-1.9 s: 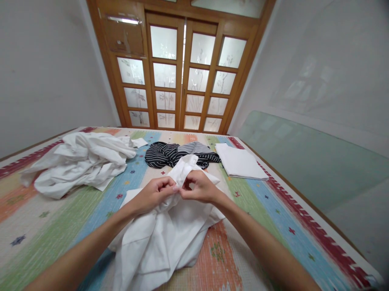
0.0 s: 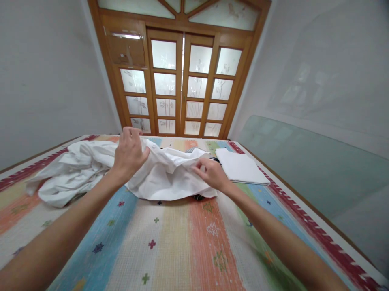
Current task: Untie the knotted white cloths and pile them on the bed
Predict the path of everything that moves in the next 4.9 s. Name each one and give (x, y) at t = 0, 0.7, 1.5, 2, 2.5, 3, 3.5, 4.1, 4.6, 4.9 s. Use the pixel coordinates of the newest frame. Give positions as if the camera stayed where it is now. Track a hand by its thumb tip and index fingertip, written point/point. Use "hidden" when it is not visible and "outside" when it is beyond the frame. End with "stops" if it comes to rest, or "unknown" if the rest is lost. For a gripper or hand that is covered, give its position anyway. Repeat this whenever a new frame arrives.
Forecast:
white shirt: (170, 173) (172, 164) (168, 155) (173, 175) (171, 178) (171, 183) (174, 194) (170, 195) (175, 196) (177, 196)
left hand: (146, 146)/(141, 137) (102, 151)/(101, 149) (90, 125)/(82, 132) (155, 165)/(163, 162) (161, 175)/(158, 176) (144, 157)/(137, 161) (175, 180)/(177, 175) (174, 178)/(173, 178) (178, 178)/(179, 180) (179, 175)/(183, 178)
right hand: (195, 165)/(200, 169) (237, 153)/(233, 151) (253, 130)/(252, 132) (199, 152)/(197, 153) (180, 186)/(180, 178) (208, 167)/(202, 172) (201, 174)/(191, 182) (170, 193)/(170, 196) (179, 172)/(184, 181) (181, 168)/(185, 178)

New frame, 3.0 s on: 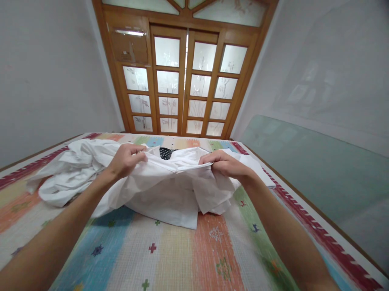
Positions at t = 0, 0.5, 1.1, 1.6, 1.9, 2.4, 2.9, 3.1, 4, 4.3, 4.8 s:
white shirt: (173, 186) (176, 197) (172, 197) (178, 199) (179, 199) (180, 200) (181, 199) (180, 195) (186, 200) (188, 202) (189, 205)
left hand: (145, 158)/(139, 162) (177, 182)/(180, 176) (177, 179)/(176, 180) (181, 180)/(182, 182) (182, 177)/(186, 180) (184, 178)/(186, 182) (183, 180)/(183, 182) (170, 170)/(169, 171) (174, 173)/(178, 167) (185, 174)/(181, 176) (181, 178)/(178, 187)
right hand: (213, 169)/(206, 175) (205, 177)/(195, 185) (172, 196)/(172, 199) (182, 173)/(187, 183) (184, 170)/(188, 180) (182, 174)/(184, 181) (189, 169)/(194, 174) (207, 158)/(211, 163) (177, 162)/(186, 173) (181, 165)/(184, 174) (183, 173)/(189, 186)

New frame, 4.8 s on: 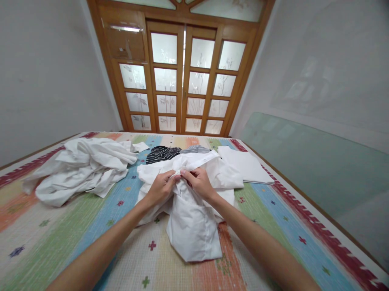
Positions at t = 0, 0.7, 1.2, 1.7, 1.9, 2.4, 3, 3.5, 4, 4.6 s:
white shirt: (187, 202) (187, 204) (188, 204) (188, 206) (188, 205) (189, 206) (189, 206) (187, 206) (189, 204) (182, 208)
left hand: (180, 176)/(177, 184) (183, 180)/(181, 188) (184, 179)/(185, 186) (182, 175)/(181, 185) (184, 177)/(181, 185) (183, 178)/(182, 184) (186, 178)/(187, 181) (186, 177)/(189, 181) (183, 176)/(183, 178) (162, 165)/(161, 164)
right hand: (181, 170)/(188, 183) (182, 175)/(185, 181) (183, 172)/(190, 180) (181, 174)/(189, 183) (182, 174)/(188, 181) (181, 173)/(184, 180) (186, 172)/(187, 178) (182, 173)/(187, 181) (200, 162)/(201, 166) (194, 158)/(198, 178)

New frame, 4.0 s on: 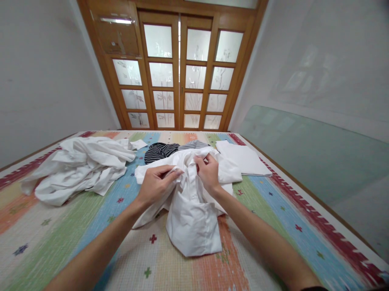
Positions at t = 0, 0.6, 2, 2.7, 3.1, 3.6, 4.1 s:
white shirt: (187, 198) (180, 203) (179, 200) (178, 205) stops
left hand: (181, 172)/(181, 173) (159, 161)/(158, 160) (183, 184)/(186, 190) (186, 191)/(190, 194) (189, 187)/(189, 189) (189, 190)/(187, 191) (186, 187)/(185, 190)
right hand: (197, 157)/(199, 161) (191, 153)/(196, 173) (188, 183)/(191, 199) (183, 181)/(191, 196) (185, 178)/(183, 184) stops

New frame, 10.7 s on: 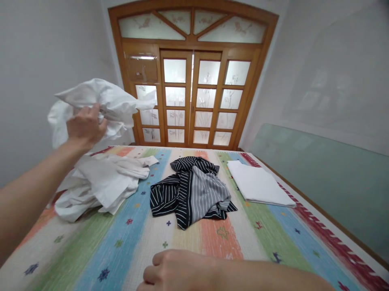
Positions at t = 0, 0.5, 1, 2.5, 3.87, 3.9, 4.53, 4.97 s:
white shirt: (97, 109) (111, 166) stops
folded white cloth: (258, 184) (258, 184) (258, 184) (258, 184) (258, 184) (262, 184) (250, 174) (226, 204)
left hand: (106, 118)/(99, 108) (170, 182)/(171, 180) outside (323, 280)/(322, 284) (232, 210)/(243, 199) (227, 206)/(234, 195) (199, 193)/(202, 186) (199, 177)/(201, 175)

